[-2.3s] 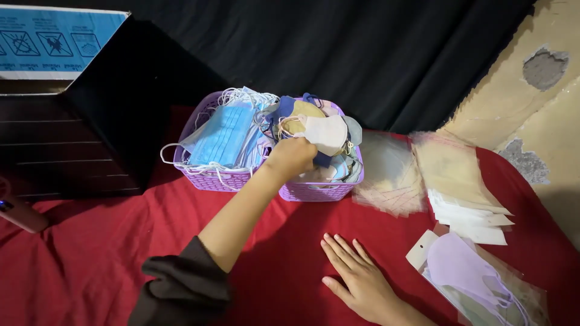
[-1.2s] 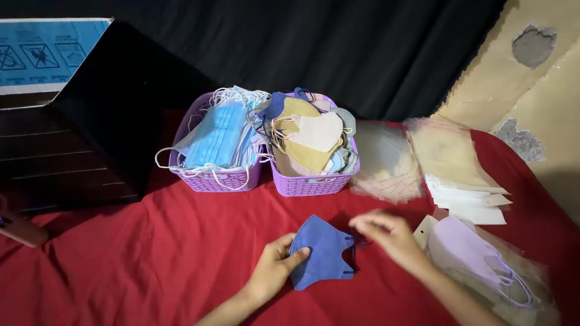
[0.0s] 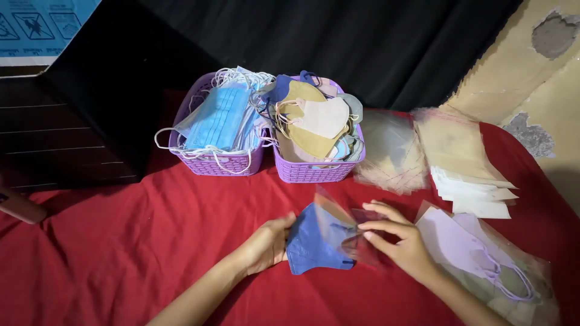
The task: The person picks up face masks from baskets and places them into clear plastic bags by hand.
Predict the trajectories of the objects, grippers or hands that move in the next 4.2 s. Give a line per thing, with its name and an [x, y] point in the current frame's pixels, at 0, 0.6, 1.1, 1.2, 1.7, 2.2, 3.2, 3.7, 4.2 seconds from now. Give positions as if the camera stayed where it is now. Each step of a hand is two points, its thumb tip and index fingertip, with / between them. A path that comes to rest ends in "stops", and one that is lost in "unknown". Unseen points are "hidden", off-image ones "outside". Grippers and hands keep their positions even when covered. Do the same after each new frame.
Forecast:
dark blue face mask: [318, 240] [318, 234] [339, 221] [335, 225] [332, 245] [364, 226] [354, 213] [352, 217] [347, 222]
clear plastic bag: [344, 226] [318, 239] [298, 215] [294, 214] [316, 231] [297, 216] [300, 217] stops
left hand: [294, 217]/[310, 224] [301, 235]/[312, 211] [286, 217]/[289, 194] [283, 215]/[288, 195] [303, 230]/[308, 209] [283, 210]/[291, 191] [288, 215]/[296, 191] stops
right hand: [369, 233]/[360, 227] [355, 224]/[343, 199] [354, 222]/[348, 204] [356, 219]/[344, 211] [346, 231]/[342, 227] [370, 227]/[368, 208] [363, 219]/[361, 205] [362, 216]/[358, 209] [358, 225]/[348, 213]

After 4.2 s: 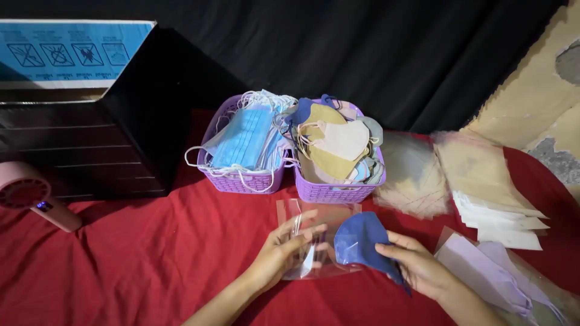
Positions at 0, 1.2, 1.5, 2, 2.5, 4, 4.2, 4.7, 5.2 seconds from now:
dark blue face mask: [364, 244] [355, 255] [356, 259] [350, 253] [350, 253] [328, 243] [342, 261] [441, 249] [496, 269]
clear plastic bag: [319, 239] [325, 242] [331, 248] [341, 247] [346, 249] [341, 246] [349, 263] [448, 257] [493, 278]
left hand: [310, 235]/[316, 212] [319, 247]/[322, 225] [325, 246]/[323, 224] [327, 247]/[319, 217] [336, 254]/[330, 223] [314, 236]/[312, 236] [329, 251]/[325, 252] [342, 287]/[344, 252] [344, 291]/[345, 248]
right hand: [376, 247]/[365, 234] [366, 250]/[362, 243] [368, 251]/[367, 236] [365, 251]/[363, 244] [366, 248]/[362, 231] [387, 248]/[381, 239] [395, 238]/[385, 214] [474, 242]/[469, 237] [511, 269]/[525, 250]

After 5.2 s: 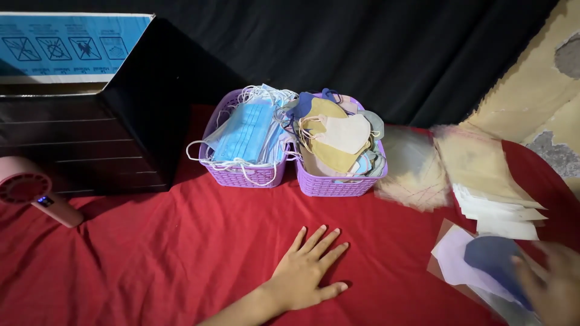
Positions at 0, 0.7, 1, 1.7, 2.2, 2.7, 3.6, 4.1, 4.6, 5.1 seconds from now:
pale pink face mask: [346, 133] [346, 133] [346, 133] [348, 125] [364, 205] [356, 254] [342, 249] [337, 262] [338, 251] [353, 233]
clear plastic bag: hidden hidden hidden hidden hidden hidden [413, 180] [340, 263] [334, 246] [321, 233]
left hand: [347, 287]/[347, 245] [331, 254]/[333, 231] [347, 173]/[348, 173] [339, 139]/[335, 135] [334, 207]/[330, 212] [344, 259]/[353, 252] [323, 247]/[339, 225] [298, 202]/[346, 233] [334, 242]/[345, 226] [322, 228]/[335, 215]
right hand: [511, 263]/[525, 244] [345, 278]/[343, 246] [347, 277]/[337, 253] [345, 278]/[337, 258] [393, 243]/[379, 222] [373, 247]/[376, 250] [428, 199]/[421, 188] [373, 252]/[363, 256] [364, 240]/[368, 204] [374, 233]/[371, 230]

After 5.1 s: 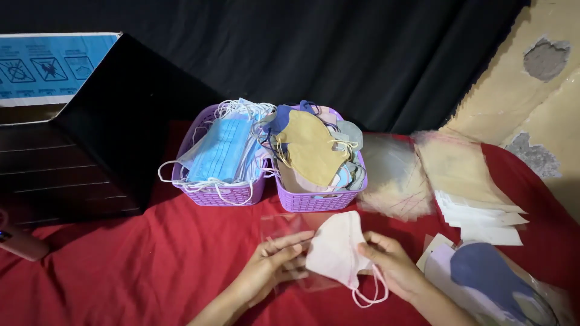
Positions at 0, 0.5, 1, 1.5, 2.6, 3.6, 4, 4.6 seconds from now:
pale pink face mask: [337, 249] [353, 245] [374, 224] [348, 256] [336, 270] [338, 266] [340, 268] [342, 264]
clear plastic bag: [301, 254] [298, 246] [300, 246] [305, 254] [320, 265] [332, 263] [332, 264] [339, 263]
left hand: [301, 249]/[315, 234] [290, 242]/[302, 222] [289, 241]/[301, 219] [304, 258]/[312, 229] [312, 267]/[319, 243] [316, 275]/[323, 241] [315, 275]/[318, 236] [321, 274]/[319, 242]
right hand: [359, 248]/[355, 245] [371, 240]/[370, 225] [394, 231]/[396, 212] [370, 249]/[366, 235] [362, 268]/[355, 251] [357, 264]/[353, 245] [361, 266]/[349, 245] [356, 265]/[355, 243]

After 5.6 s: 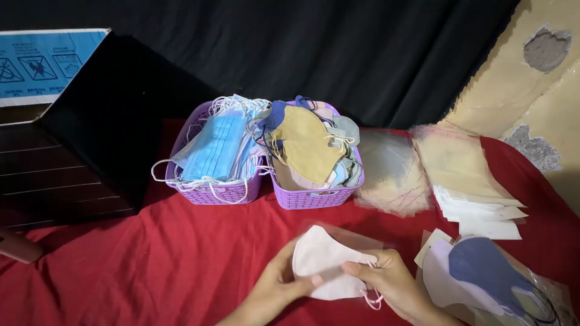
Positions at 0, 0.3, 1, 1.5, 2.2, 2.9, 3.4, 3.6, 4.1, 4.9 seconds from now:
pale pink face mask: [327, 264] [324, 269] [394, 249] [456, 264] stops
clear plastic bag: [337, 263] [337, 268] [401, 257] [460, 275] [457, 269] stops
tan face mask: [308, 146] [308, 146] [308, 146] [308, 146] [308, 146] [311, 137] [336, 269] [335, 264] [326, 263] [320, 261]
clear plastic bag: hidden hidden hidden hidden hidden hidden hidden hidden [384, 186] [328, 249]
left hand: [316, 272]/[314, 234] [307, 261]/[310, 246] [329, 296]/[327, 252] [333, 304]/[330, 253] [314, 229]/[323, 218] [313, 154]/[318, 142] [321, 267]/[325, 263] [317, 263]/[325, 262] [308, 259]/[321, 255] [309, 252]/[318, 246]
right hand: [344, 266]/[342, 269] [346, 268]/[345, 273] [441, 244]/[432, 236] [476, 258]/[482, 239] [326, 285]/[324, 247] [330, 276]/[325, 246] [357, 249]/[348, 240] [374, 222]/[359, 223] [395, 201]/[392, 193] [360, 262]/[347, 247]

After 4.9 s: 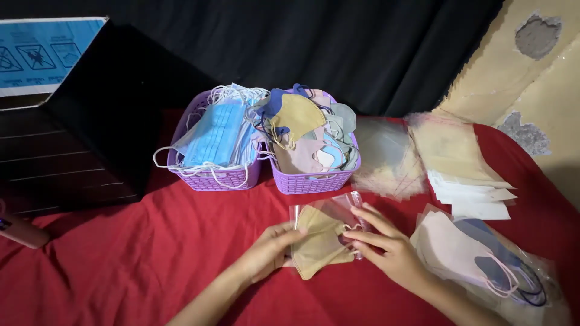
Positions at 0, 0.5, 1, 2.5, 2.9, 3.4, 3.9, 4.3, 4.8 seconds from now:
tan face mask: [319, 242] [319, 243] [336, 227] [375, 228] [379, 208] [349, 246] [343, 252] [343, 248] [338, 244]
clear plastic bag: [326, 231] [332, 239] [308, 228] [297, 224] [308, 230] [318, 240] [322, 245] stops
left hand: [308, 233]/[317, 229] [311, 240]/[318, 234] [290, 225]/[302, 214] [286, 220]/[294, 205] [295, 228]/[302, 211] [308, 242]/[317, 226] [310, 245]/[317, 231] [310, 244]/[317, 224] [308, 241]/[315, 225]
right hand: [357, 242]/[345, 229] [344, 227]/[333, 210] [355, 219]/[342, 215] [390, 208]/[390, 202] [397, 204]/[406, 193] [357, 230]/[351, 225] [351, 236]/[341, 226] [354, 233]/[348, 226] [354, 235]/[348, 217]

